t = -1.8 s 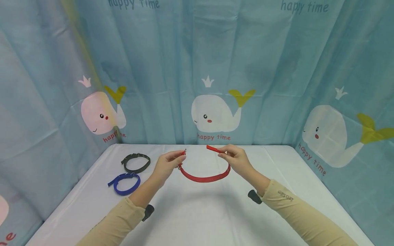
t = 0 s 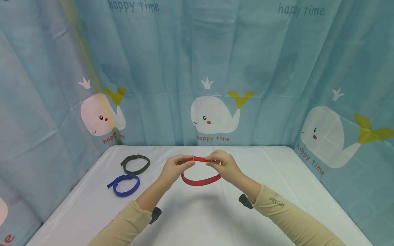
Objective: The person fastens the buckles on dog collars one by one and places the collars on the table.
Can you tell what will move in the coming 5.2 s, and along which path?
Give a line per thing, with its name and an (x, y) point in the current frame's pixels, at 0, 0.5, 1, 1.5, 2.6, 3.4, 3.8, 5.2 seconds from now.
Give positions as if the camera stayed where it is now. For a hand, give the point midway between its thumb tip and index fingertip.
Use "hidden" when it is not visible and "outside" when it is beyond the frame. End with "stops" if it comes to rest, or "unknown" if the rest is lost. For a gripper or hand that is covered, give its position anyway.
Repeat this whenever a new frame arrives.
red dog collar: (201, 172) (202, 173) (199, 172) (199, 173) (196, 182) (193, 183) (193, 177) (188, 178)
left hand: (190, 161) (193, 161) (188, 157) (193, 160) (201, 173) (199, 177) (192, 172) (191, 171)
right hand: (201, 163) (201, 163) (204, 165) (200, 165) (191, 162) (196, 154) (201, 150) (195, 170)

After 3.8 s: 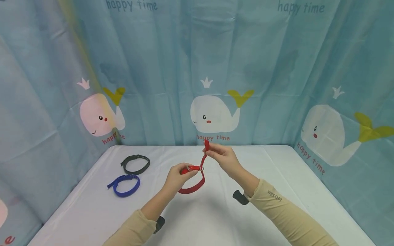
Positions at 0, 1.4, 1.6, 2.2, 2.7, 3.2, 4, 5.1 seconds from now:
red dog collar: (193, 177) (188, 178) (188, 179) (187, 179) (187, 179) (186, 181) (189, 186) (190, 181)
right hand: (201, 150) (195, 170) (195, 169) (195, 170) (193, 171) (188, 167) (193, 164) (195, 162)

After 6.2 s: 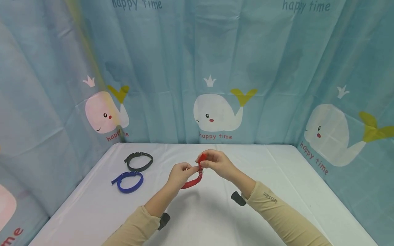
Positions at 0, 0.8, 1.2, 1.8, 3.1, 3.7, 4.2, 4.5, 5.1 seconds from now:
red dog collar: (193, 177) (195, 172) (194, 171) (193, 168) (192, 169) (192, 177) (190, 175) (185, 176) (177, 169)
left hand: (192, 172) (193, 170) (193, 169) (193, 169) (193, 170) (190, 166) (179, 162) (170, 165) (161, 172)
right hand: (195, 162) (198, 165) (201, 169) (200, 171) (197, 171) (195, 167) (197, 177) (193, 173) (183, 167)

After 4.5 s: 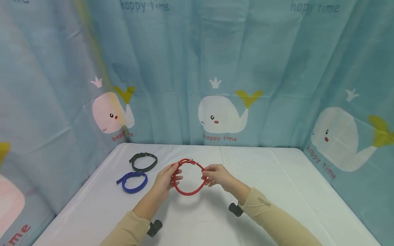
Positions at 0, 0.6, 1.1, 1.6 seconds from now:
red dog collar: (189, 177) (181, 171) (176, 168) (174, 165)
left hand: (175, 166) (166, 173) (162, 169) (160, 167)
right hand: (198, 174) (188, 169) (183, 169) (182, 167)

